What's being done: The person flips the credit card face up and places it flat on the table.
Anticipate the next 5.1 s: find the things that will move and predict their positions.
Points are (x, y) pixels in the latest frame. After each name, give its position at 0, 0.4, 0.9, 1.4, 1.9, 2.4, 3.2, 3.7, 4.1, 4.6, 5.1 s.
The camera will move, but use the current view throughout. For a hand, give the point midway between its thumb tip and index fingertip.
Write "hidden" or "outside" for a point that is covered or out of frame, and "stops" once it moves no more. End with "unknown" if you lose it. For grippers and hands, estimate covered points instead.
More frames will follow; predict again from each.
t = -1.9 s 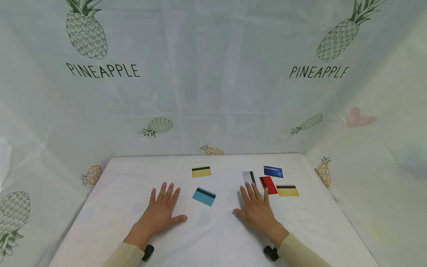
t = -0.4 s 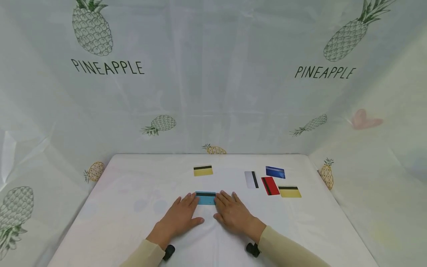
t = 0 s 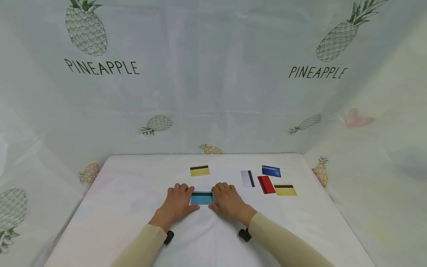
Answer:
left hand: (196, 201) (196, 200) (197, 201) (198, 201) (196, 200) (196, 197) (201, 198) (206, 199) (206, 199) (203, 199) (198, 198)

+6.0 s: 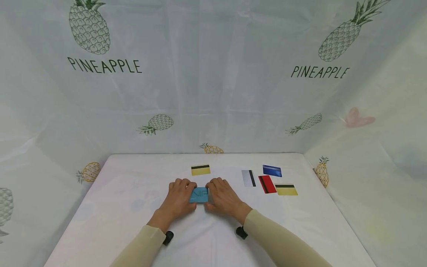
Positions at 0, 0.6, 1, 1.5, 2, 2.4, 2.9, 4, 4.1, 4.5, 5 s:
teal credit card: (199, 194) (195, 192) (195, 191) (195, 192) (193, 191) (183, 187) (172, 184) stops
gold credit card: (201, 170) (201, 170) (201, 170) (201, 170) (201, 170) (201, 170) (201, 170) (203, 170) (203, 171) (208, 179) (211, 186)
left hand: (195, 197) (189, 194) (188, 194) (186, 197) (195, 205) (185, 204) (173, 200) unknown
right hand: (207, 197) (205, 195) (205, 195) (206, 195) (200, 202) (189, 198) (177, 195) (206, 182) (206, 183) (212, 192) (214, 200)

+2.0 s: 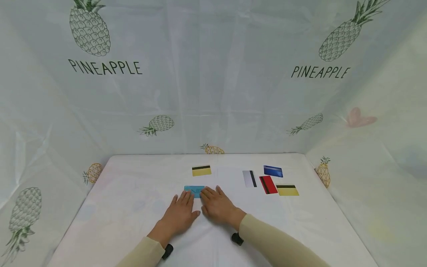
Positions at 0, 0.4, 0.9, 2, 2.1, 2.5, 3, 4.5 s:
teal credit card: (194, 191) (184, 187) (172, 185) stops
gold credit card: (202, 171) (202, 171) (202, 171) (204, 171) (204, 172) (209, 179) (211, 186) (209, 202)
left hand: (196, 206) (186, 205) (174, 201) unknown
right hand: (201, 203) (190, 199) (178, 196) (206, 182) (207, 183) (213, 192) (215, 201) (219, 209)

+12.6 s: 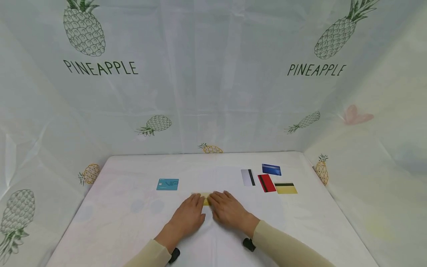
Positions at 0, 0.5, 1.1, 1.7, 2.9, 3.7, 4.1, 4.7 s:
gold credit card: (202, 199) (196, 199) (184, 200) (171, 201) (164, 201) stops
silver credit card: (248, 177) (248, 177) (248, 177) (248, 177) (248, 177) (247, 177) (246, 177) (224, 181)
left hand: (204, 210) (200, 214) (186, 215) (173, 215) stops
right hand: (211, 207) (205, 209) (192, 212) (178, 213) (179, 212) (239, 191) (242, 189) (224, 196)

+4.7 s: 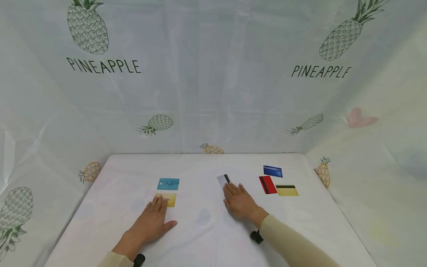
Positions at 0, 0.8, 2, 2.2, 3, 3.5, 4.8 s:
silver credit card: (225, 182) (210, 194) (207, 199) (207, 200) (208, 201) (209, 201) (211, 200)
left hand: (170, 214) (199, 211) (209, 216) (209, 216) (206, 205) (205, 204) (211, 202)
right hand: (225, 197) (212, 209) (213, 210) (215, 208) (215, 203) stops

